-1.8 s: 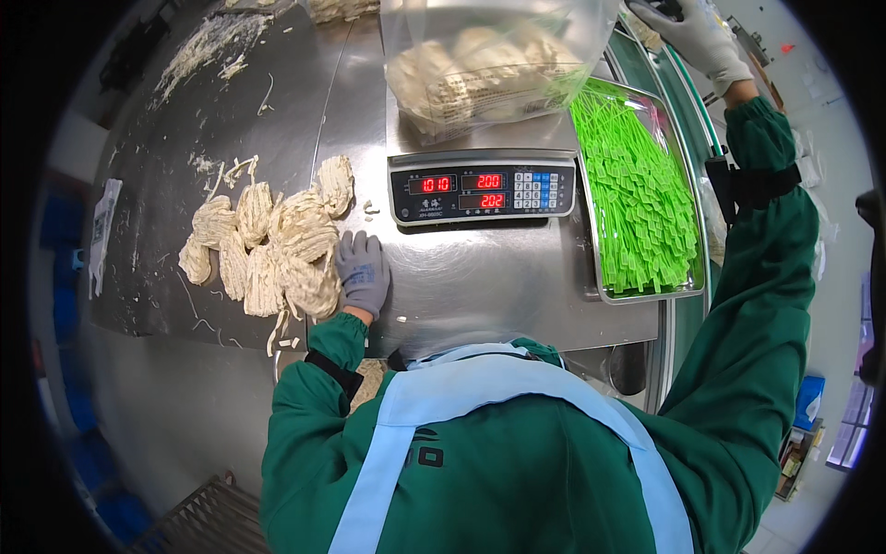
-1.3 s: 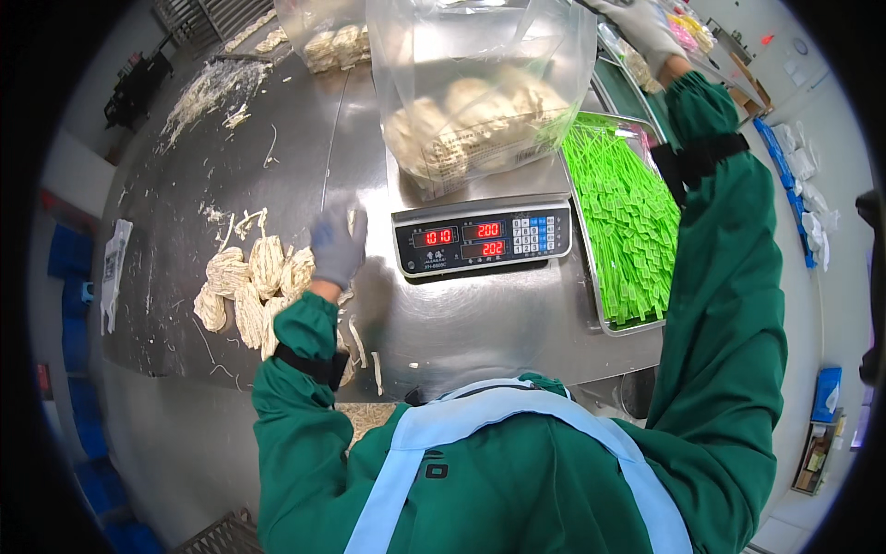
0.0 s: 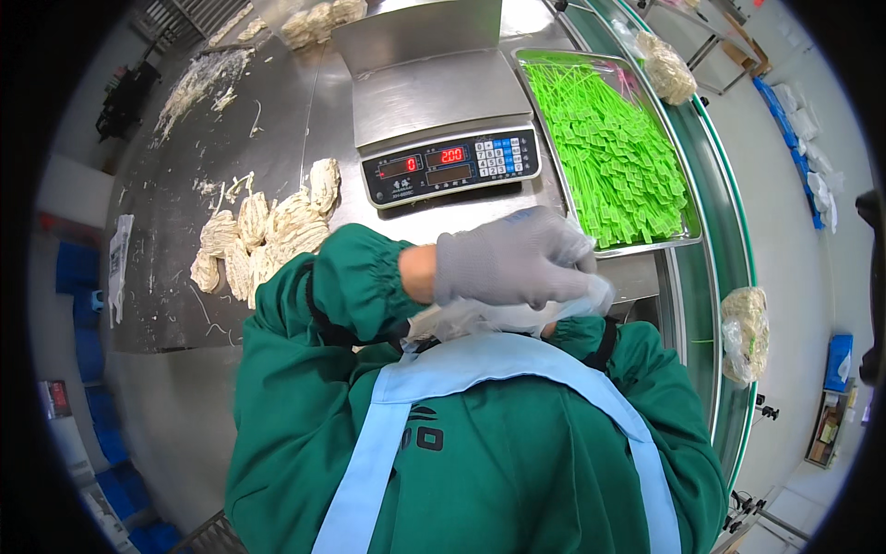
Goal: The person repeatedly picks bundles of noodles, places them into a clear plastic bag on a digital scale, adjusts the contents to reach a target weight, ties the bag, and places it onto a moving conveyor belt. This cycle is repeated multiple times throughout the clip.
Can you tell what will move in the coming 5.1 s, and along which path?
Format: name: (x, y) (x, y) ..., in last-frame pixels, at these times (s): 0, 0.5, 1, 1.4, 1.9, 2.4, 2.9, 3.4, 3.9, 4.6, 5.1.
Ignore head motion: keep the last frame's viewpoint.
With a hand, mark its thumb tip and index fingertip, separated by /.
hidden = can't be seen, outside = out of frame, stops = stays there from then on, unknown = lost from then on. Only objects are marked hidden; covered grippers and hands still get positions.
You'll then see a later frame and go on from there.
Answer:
clear bag of noodles: (485, 319) (461, 283) (464, 264) (474, 248) (471, 259) (472, 248) (462, 253) (480, 243) (485, 242) (495, 241) (429, 264)
green plastic zip tie: hidden hidden hidden hidden hidden (633, 203) (492, 240) (473, 219) (487, 260) (464, 237) (475, 223)
left hand: (579, 283)/(558, 275) (448, 299)/(442, 267) (453, 289)/(444, 253) (401, 330)/(404, 305) (443, 266)/(448, 244) (446, 248)/(451, 234) (481, 249)/(478, 227) (456, 226)/(452, 222) (467, 237)/(460, 225) (461, 238)/(467, 234) (503, 270)/(502, 248)
right hand: (486, 306)/(480, 266) (463, 296)/(461, 266) (455, 293)/(438, 248) (416, 336)/(375, 313) (539, 224)/(538, 208) (627, 201)/(636, 200) (505, 246)/(502, 229) (433, 289)/(432, 257) (510, 269)/(502, 254) (484, 252)/(494, 272) (510, 234)/(503, 220)

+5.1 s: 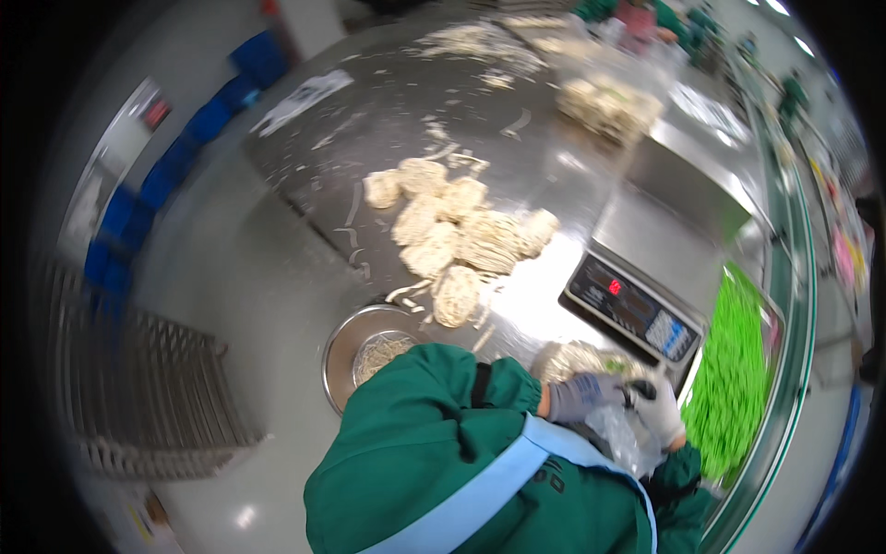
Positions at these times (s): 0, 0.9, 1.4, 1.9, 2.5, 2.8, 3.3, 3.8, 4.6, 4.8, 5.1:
clear bag of noodles: (588, 377) (575, 385) (583, 386) (602, 365) (704, 443) (740, 521) outside outside hidden hidden hidden
green plastic zip tie: (616, 366) hidden hidden (558, 400) (667, 505) (691, 537) hidden hidden hidden hidden hidden
left hand: (604, 414)/(618, 399) (634, 406)/(639, 387) (552, 333)/(553, 338) (558, 287)/(571, 302) (714, 406)/(719, 362) (755, 464)/(769, 444) (692, 434)/(688, 429) (585, 373)/(581, 370) (352, 226)/(343, 228) (354, 225)/(346, 225) (361, 218)/(351, 214)
right hand: (628, 393)/(632, 380) (657, 311)/(659, 304) (666, 391)/(656, 392) (629, 403)/(617, 409) (683, 492)/(687, 471) outside/(711, 546) outside (743, 425)/(749, 416) (658, 108)/(658, 88) (642, 82)/(651, 61) (646, 73)/(646, 45)

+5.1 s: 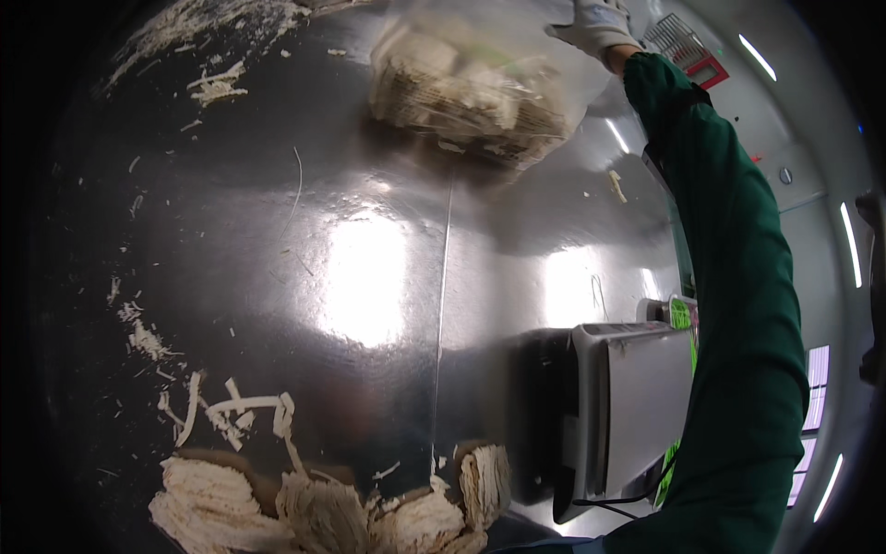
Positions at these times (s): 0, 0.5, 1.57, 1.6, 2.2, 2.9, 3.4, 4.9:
clear bag of noodles: hidden (511, 111) (529, 264) (530, 257) (702, 361) (724, 414) (759, 476) outside
clear bag of noodles: (471, 97) (442, 95) (397, 372) stops
left hand: outside outside (217, 551)/(200, 545) (217, 550)/(200, 544) (207, 540)/(190, 533) outside unknown
right hand: (559, 20)/outside (511, 88)/(521, 89) (535, 210)/(550, 163) (535, 176)/(551, 139) unknown

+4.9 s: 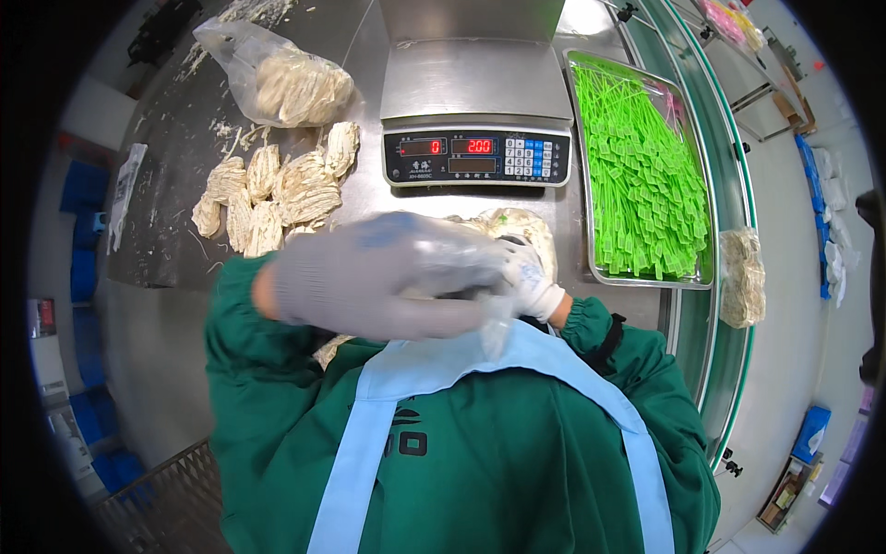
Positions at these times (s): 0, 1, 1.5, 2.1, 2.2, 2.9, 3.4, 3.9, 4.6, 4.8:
clear bag of noodles: (491, 247) (476, 252) (470, 240) (442, 245) (446, 243) (462, 239) (473, 234) (469, 233) (470, 219) (466, 217)
green plastic zip tie: hidden hidden hidden hidden (651, 222) (511, 251) (494, 232) (475, 213) (452, 219) (450, 219)
left hand: (453, 312)/(476, 274) (448, 280)/(435, 220) (461, 280)/(453, 229) (435, 252)/(439, 217) (431, 244)/(440, 212) (483, 254)/(490, 241) (468, 213)/(455, 202) (460, 224)/(458, 234) (445, 219)/(454, 228) (443, 217)/(451, 223)
right hand: (490, 297)/(484, 261) (463, 275)/(465, 243) (422, 308)/(384, 267) (639, 215)/(653, 210) (642, 220)/(655, 219) (525, 251)/(521, 256) (446, 292)/(433, 249) (504, 227)/(488, 226) (468, 224)/(472, 241) (461, 227)/(468, 241)

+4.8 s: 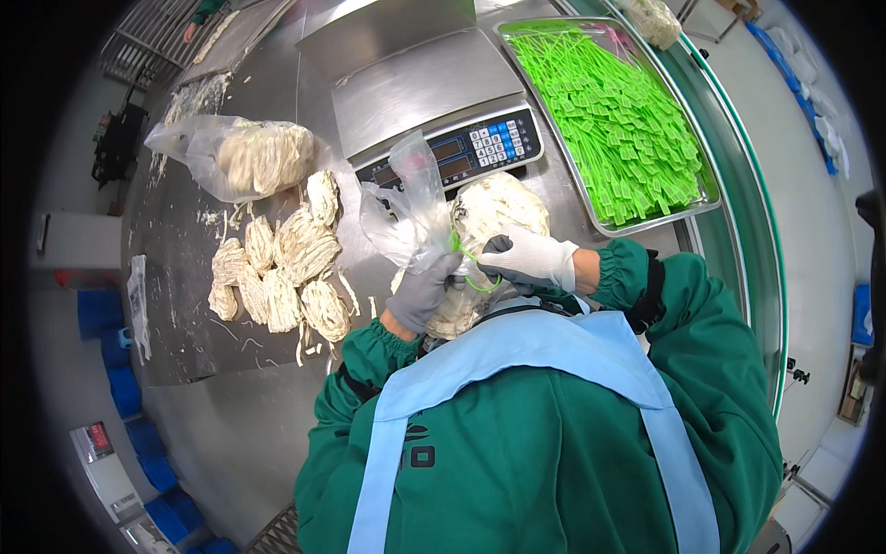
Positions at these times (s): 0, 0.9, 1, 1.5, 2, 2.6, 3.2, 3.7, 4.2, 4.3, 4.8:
clear bag of noodles: (478, 249) (460, 239) (459, 240) (466, 243) (456, 249) (462, 247) (762, 147) (766, 136) (772, 186) (769, 200) (785, 230)
green plastic zip tie: (464, 256) hidden hidden hidden hidden hidden (605, 11) (682, 85) (707, 142) (713, 150) (740, 193)
left hand: (456, 256)/(466, 258) (466, 250)/(460, 224) (472, 256)/(469, 232) (480, 285)/(481, 264) (461, 276)/(466, 247) (440, 270)/(447, 265) (612, 25)/(626, 32) (715, 129)/(713, 122) (710, 187)/(708, 182) (712, 195)/(710, 193) (744, 227)/(742, 227)
right hand: (477, 265)/(488, 273) (466, 233)/(455, 220) (469, 216)/(467, 208) (472, 160)/(478, 160) (458, 176)/(461, 175) (537, 100)/(524, 107) (737, 164)/(705, 141) (753, 173)/(742, 165) (786, 200)/(781, 203) (761, 215)/(755, 215) (737, 219)/(736, 231)

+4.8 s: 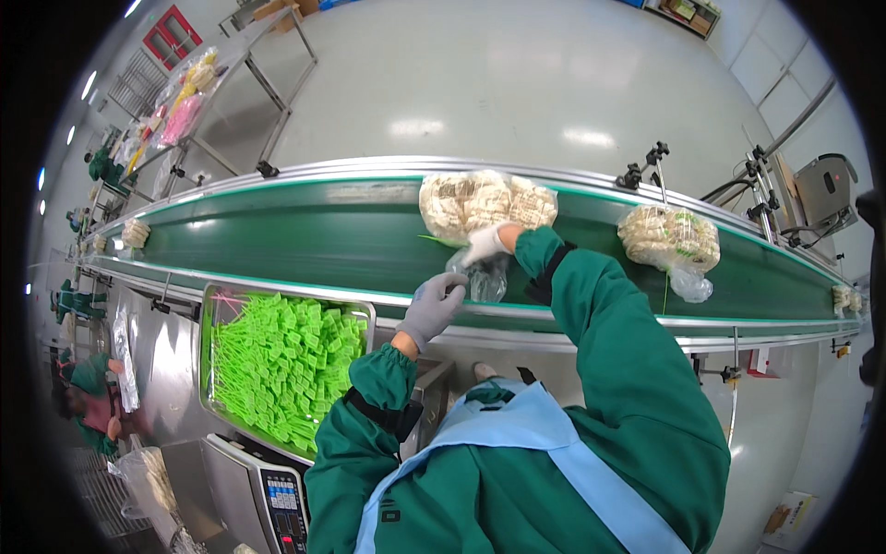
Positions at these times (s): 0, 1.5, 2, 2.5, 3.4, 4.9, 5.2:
clear bag of noodles: (487, 208) outside outside outside hidden hidden hidden
clear bag of noodles: hidden outside outside outside (219, 504) (207, 489) (207, 489)
left hand: (460, 289)/(462, 282) outside unknown
right hand: (460, 261)/(475, 258) (266, 517)/(275, 520) outside/(216, 548) (263, 549)/(213, 526) (225, 488)/(198, 457) (336, 509)/(330, 502) (331, 512)/(326, 503)

